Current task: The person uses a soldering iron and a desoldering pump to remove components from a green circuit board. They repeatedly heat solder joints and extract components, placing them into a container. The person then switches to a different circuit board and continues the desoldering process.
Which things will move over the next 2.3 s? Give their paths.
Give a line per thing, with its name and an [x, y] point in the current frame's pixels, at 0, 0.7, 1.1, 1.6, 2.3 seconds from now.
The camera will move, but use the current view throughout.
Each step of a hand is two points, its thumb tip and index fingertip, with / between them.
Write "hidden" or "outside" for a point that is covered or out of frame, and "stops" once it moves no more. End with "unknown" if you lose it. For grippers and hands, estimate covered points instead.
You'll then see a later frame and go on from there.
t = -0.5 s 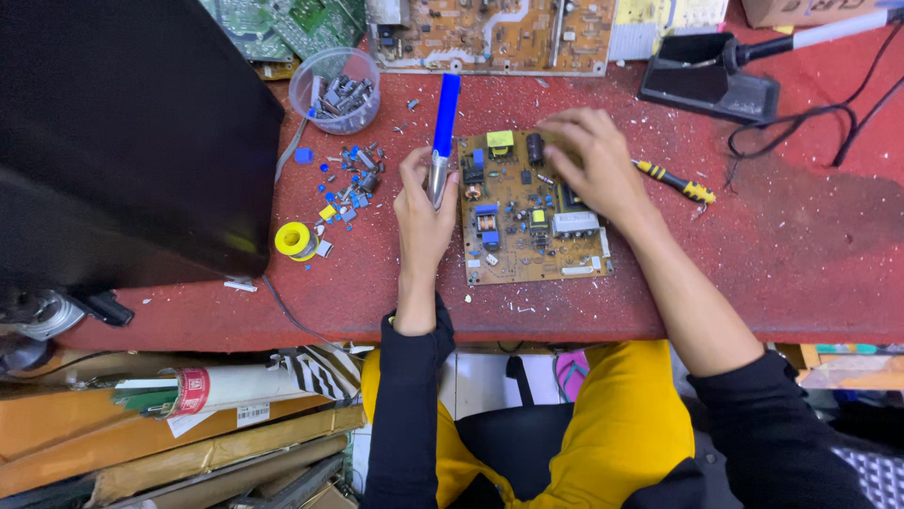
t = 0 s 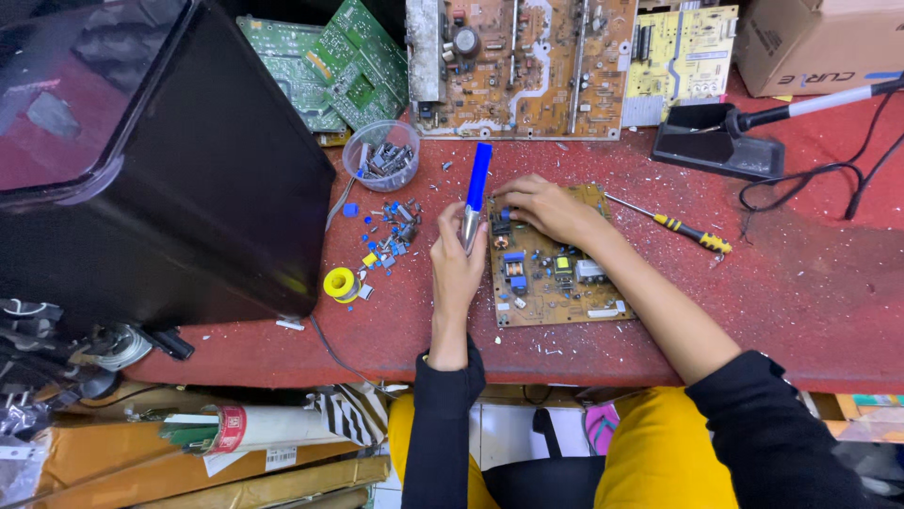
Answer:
blue and silver desoldering pump: [476, 197] [493, 202] stops
left hand: [485, 227]/[463, 205] [496, 235]/[480, 212] [502, 239]/[476, 209] [503, 238]/[477, 210] [496, 231]/[474, 208]
right hand: [509, 211]/[498, 208] [530, 193]/[528, 184] [523, 203]/[526, 187] [520, 208]/[520, 190] [540, 172]/[535, 166]

